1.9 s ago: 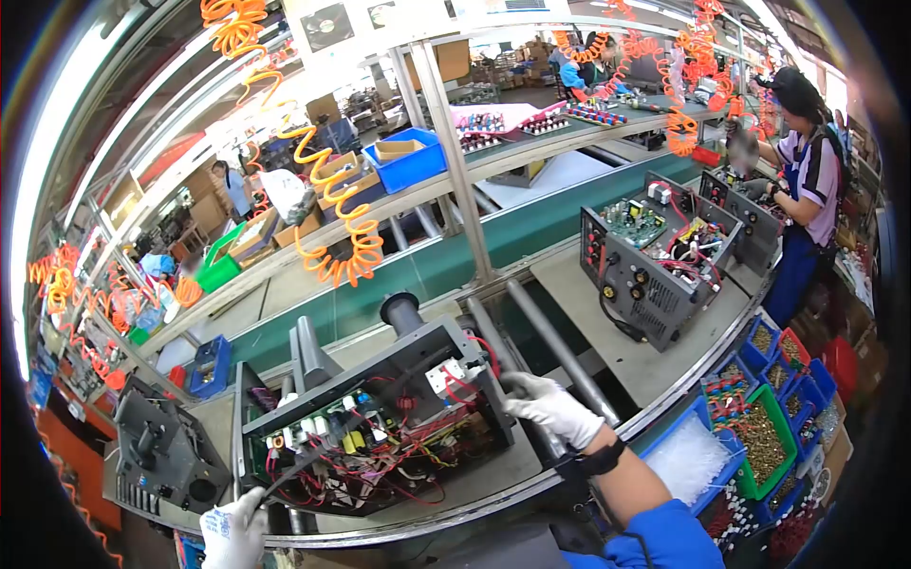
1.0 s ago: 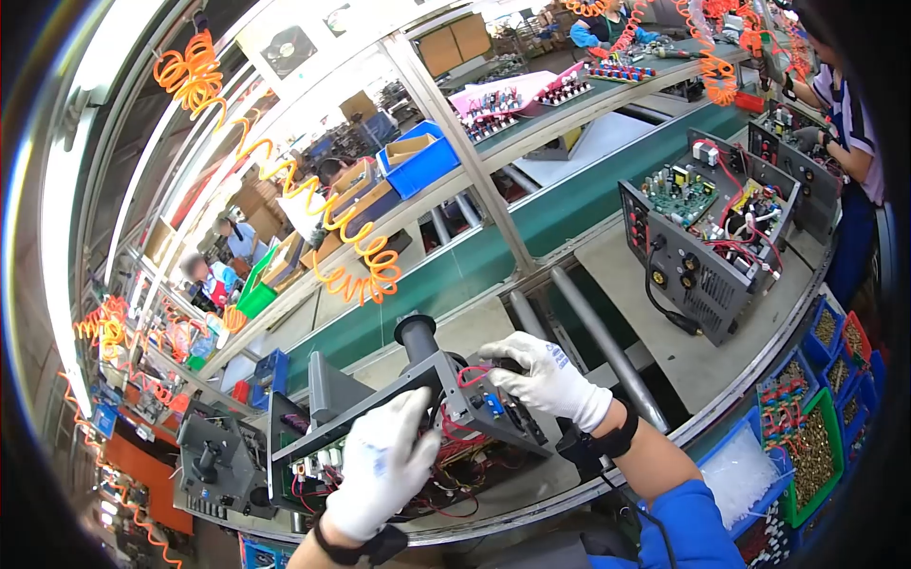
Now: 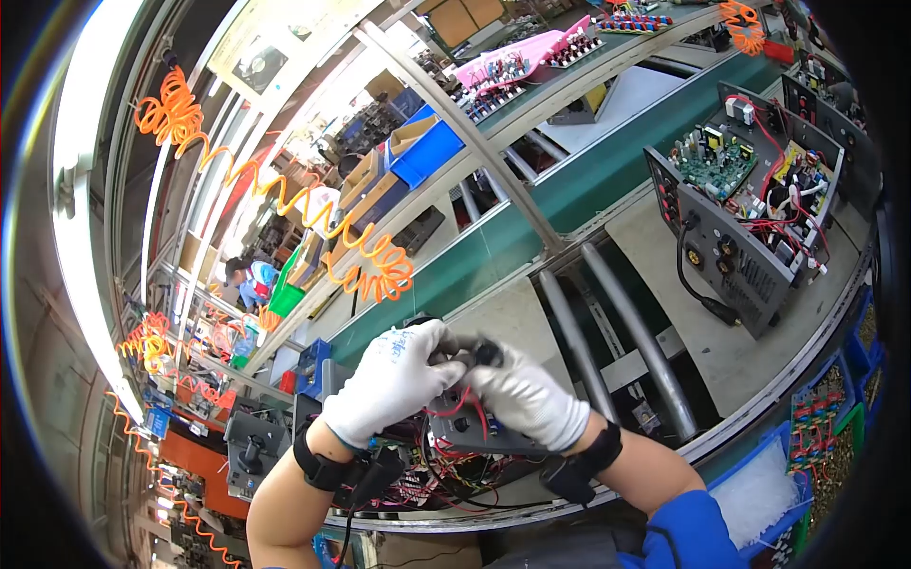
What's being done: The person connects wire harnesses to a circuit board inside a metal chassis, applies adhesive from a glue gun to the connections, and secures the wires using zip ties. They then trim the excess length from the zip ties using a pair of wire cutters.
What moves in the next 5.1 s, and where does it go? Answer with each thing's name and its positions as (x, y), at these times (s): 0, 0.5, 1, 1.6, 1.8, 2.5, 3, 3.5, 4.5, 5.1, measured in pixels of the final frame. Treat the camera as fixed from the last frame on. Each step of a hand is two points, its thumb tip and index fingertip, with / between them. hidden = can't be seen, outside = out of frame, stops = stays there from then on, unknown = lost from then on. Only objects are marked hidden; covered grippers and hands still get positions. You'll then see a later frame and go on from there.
open gray metal chassis with circuit board: (420, 434) (420, 434) (420, 434) (420, 434) (420, 434) (420, 434) (420, 434) (420, 434) (420, 434) (374, 454)
black socket with red wires: (484, 356) (464, 326) (467, 329) (479, 337) (484, 364) (457, 384) (458, 380) (450, 388) (418, 402) hidden
left hand: (455, 367)/(451, 353) (472, 394)/(455, 384) (477, 383)/(469, 369) (468, 391)/(469, 378) (414, 395)/(417, 379) (432, 431)/(422, 424) (429, 413)/(431, 409) (403, 418)/(407, 412) (378, 420)/(378, 415) (362, 427)/(370, 422)
right hand: (475, 360)/(457, 334) (462, 337)/(440, 325) (478, 343)/(457, 318) (491, 342)/(466, 325) (483, 375)/(476, 347) (462, 396)/(447, 368) (455, 390)/(455, 373) (448, 392)/(457, 375) (425, 409)/(415, 384) (413, 464)/(411, 399)

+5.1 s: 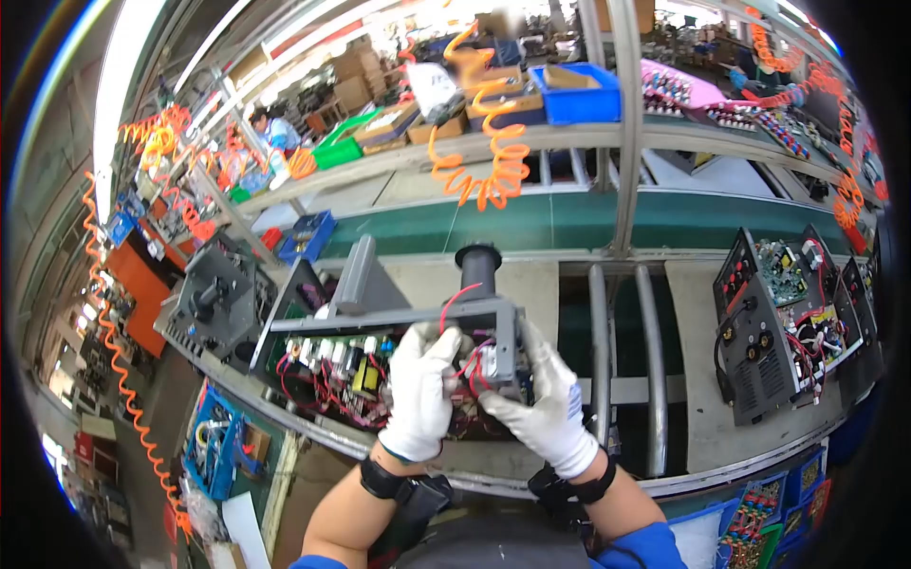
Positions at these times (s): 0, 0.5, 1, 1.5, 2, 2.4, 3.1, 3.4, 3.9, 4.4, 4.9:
black cable: hidden hidden (483, 413) (407, 282) (568, 277) (552, 317) (500, 454) (492, 464) (434, 459) (439, 456) (417, 406)
left hand: (450, 332)/(451, 329) (467, 420)/(458, 395) (442, 453)/(458, 443) (475, 464)/(489, 453) (500, 424)/(488, 400) (489, 416)/(484, 399) (475, 482)/(476, 481) (442, 496)/(448, 493) (373, 469)/(381, 464) (373, 454)/(378, 453) (312, 432)/(305, 418)
right hand: (486, 398)/(528, 323) (491, 401)/(519, 356) (450, 483)/(470, 481) (399, 393)/(406, 388) (420, 370)/(428, 372) (420, 376)/(438, 377) (488, 461)/(505, 456) (462, 476)/(478, 489) (381, 472)/(379, 456) (379, 462)/(383, 455) (398, 411)/(406, 414)

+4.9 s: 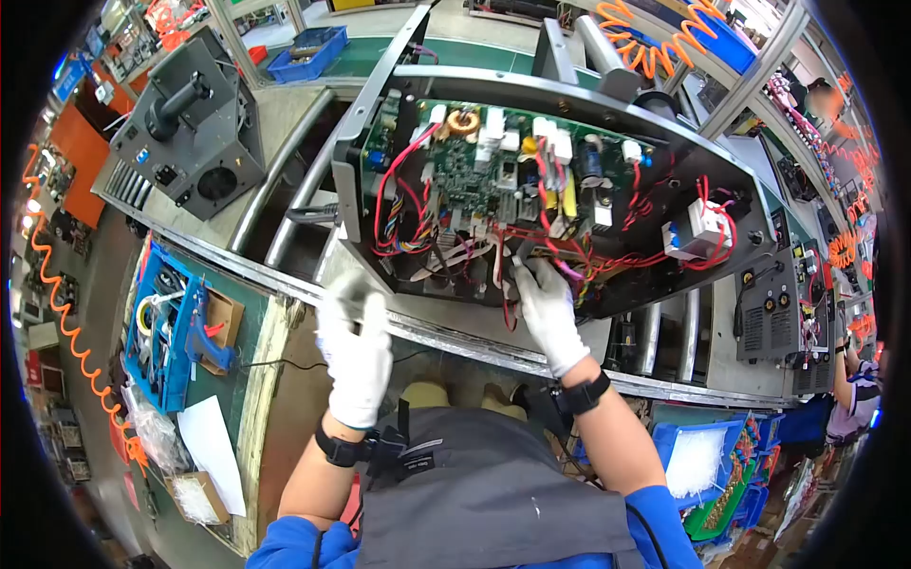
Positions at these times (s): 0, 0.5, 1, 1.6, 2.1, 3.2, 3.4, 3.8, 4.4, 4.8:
open gray metal chassis with circuit board: (541, 199) (548, 193) (551, 202) (537, 200) (537, 200) (573, 204) (566, 207) (567, 209) (573, 204) (575, 208)
black cable: (548, 263) (488, 257) hidden hidden hidden hidden hidden hidden hidden hidden
blue glue gun: (205, 344) (205, 344) (205, 344) (205, 344) (194, 327) (704, 219) (723, 232) (713, 240) (707, 248) (720, 236)
left hand: (381, 300)/(362, 275) (373, 256)/(343, 198) (385, 261)/(371, 225) (208, 402)/(215, 405) (211, 342)/(202, 351) (693, 317)/(686, 240) (714, 317)/(708, 247) (704, 328)/(694, 259) (694, 329)/(685, 265) (726, 315)/(704, 262)
right hand: (519, 268)/(518, 273) (491, 241)/(486, 253) (496, 258)/(499, 251) (522, 252)/(520, 257) (609, 319)/(601, 303) (745, 252)/(755, 205) (746, 245)/(755, 204) stops

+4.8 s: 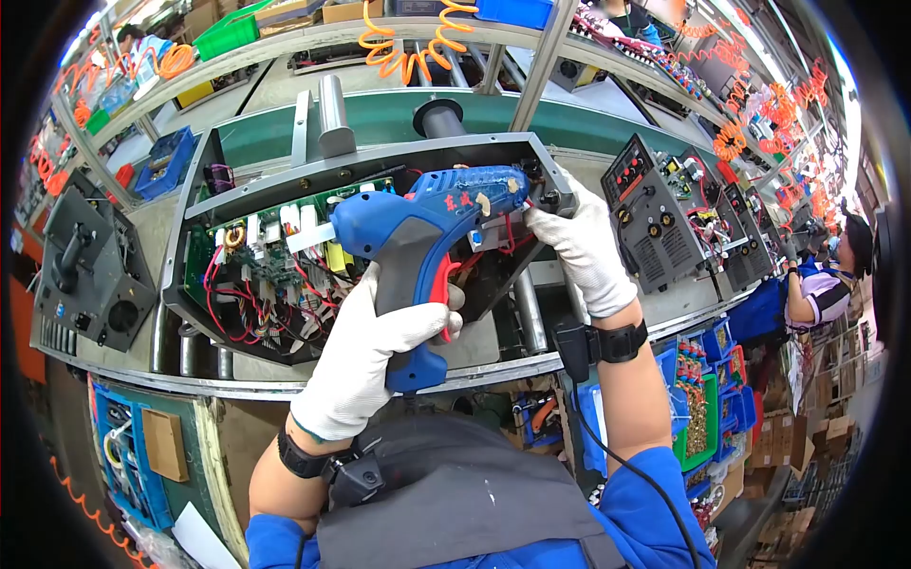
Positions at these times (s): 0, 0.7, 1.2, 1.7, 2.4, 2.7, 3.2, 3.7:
open gray metal chassis with circuit board: (356, 249) (368, 250) (396, 242) (383, 236) (339, 255) (329, 258) (340, 256) (358, 255)
blue glue gun: (424, 235) (293, 265) (136, 469) (148, 441) (158, 451) stops
left hand: (443, 311)/(434, 261) (292, 378)/(303, 308) (157, 491)/(158, 486) (153, 453)/(163, 453) (175, 384)/(146, 356) (219, 342)/(208, 316) (213, 341)/(201, 320) (223, 342)/(207, 309)
right hand: (526, 207)/(530, 164) (529, 217)/(535, 164) (570, 208)/(560, 184) (547, 208)/(542, 181) (493, 215)/(501, 159) (492, 217)/(496, 163) (499, 220)/(489, 189) (518, 220)/(505, 186)

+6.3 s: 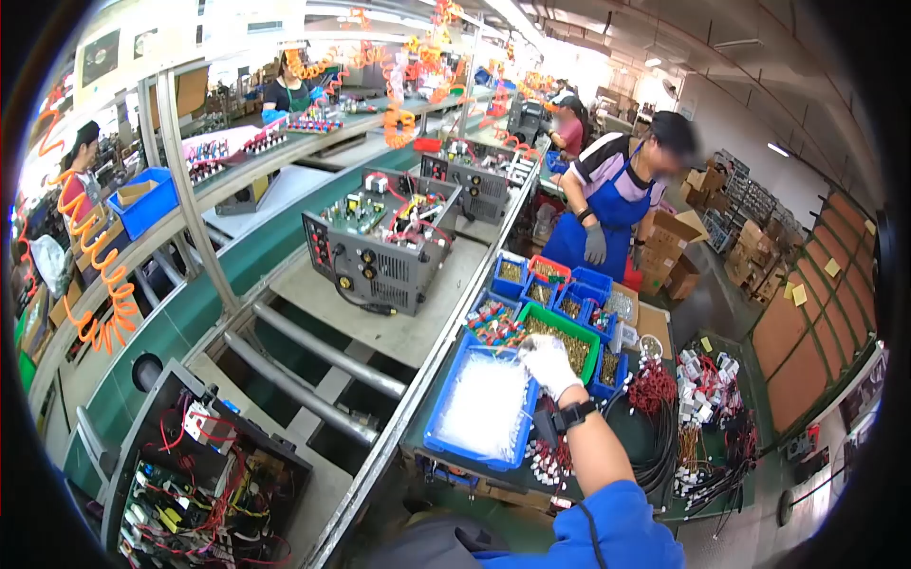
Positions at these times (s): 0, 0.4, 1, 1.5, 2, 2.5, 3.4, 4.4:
bunch of white zip ties: hidden (524, 341) (284, 547) (268, 542) (276, 552) (254, 543) (187, 489) (157, 489)
single white zip tie: hidden hidden hidden hidden (277, 539) (228, 514) (188, 395) (176, 414)

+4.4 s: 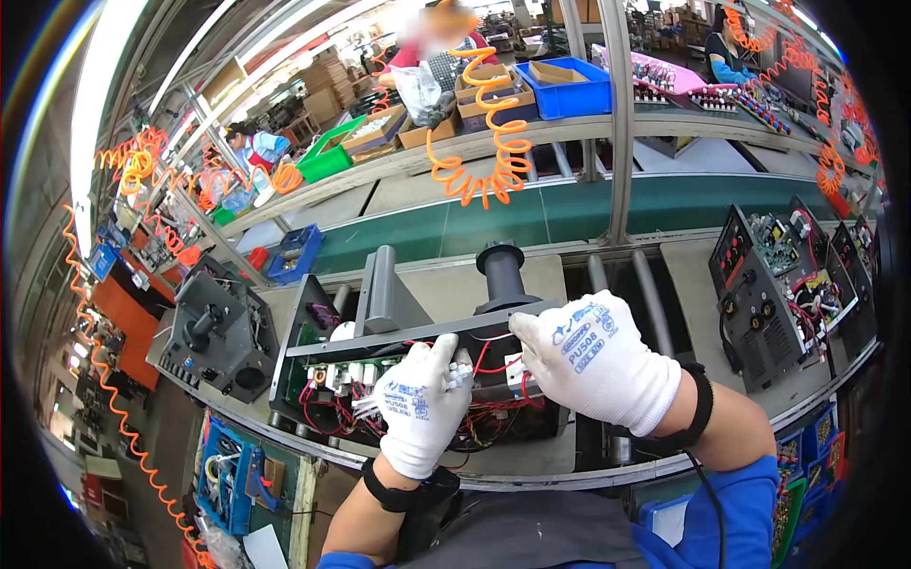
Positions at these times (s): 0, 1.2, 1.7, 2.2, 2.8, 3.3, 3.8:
bunch of white zip ties: (413, 390) (422, 395) (426, 383) (393, 379) (380, 380) (400, 421) (419, 420)
single white zip tie: (510, 363) (503, 366) (499, 365) (437, 362) (447, 370) (440, 364) (425, 357)
left hand: (464, 357)/(455, 341) (459, 356)/(450, 343) (456, 349)/(450, 342) (437, 371)/(434, 363) (409, 360)/(407, 360) (372, 357)/(370, 346) (375, 362)/(373, 352)
right hand: (531, 356)/(537, 343) (520, 348)/(517, 335) (517, 352)/(517, 339) (462, 360)/(449, 351) (476, 368)/(480, 356) (472, 365)/(479, 356) (454, 362)/(468, 358)

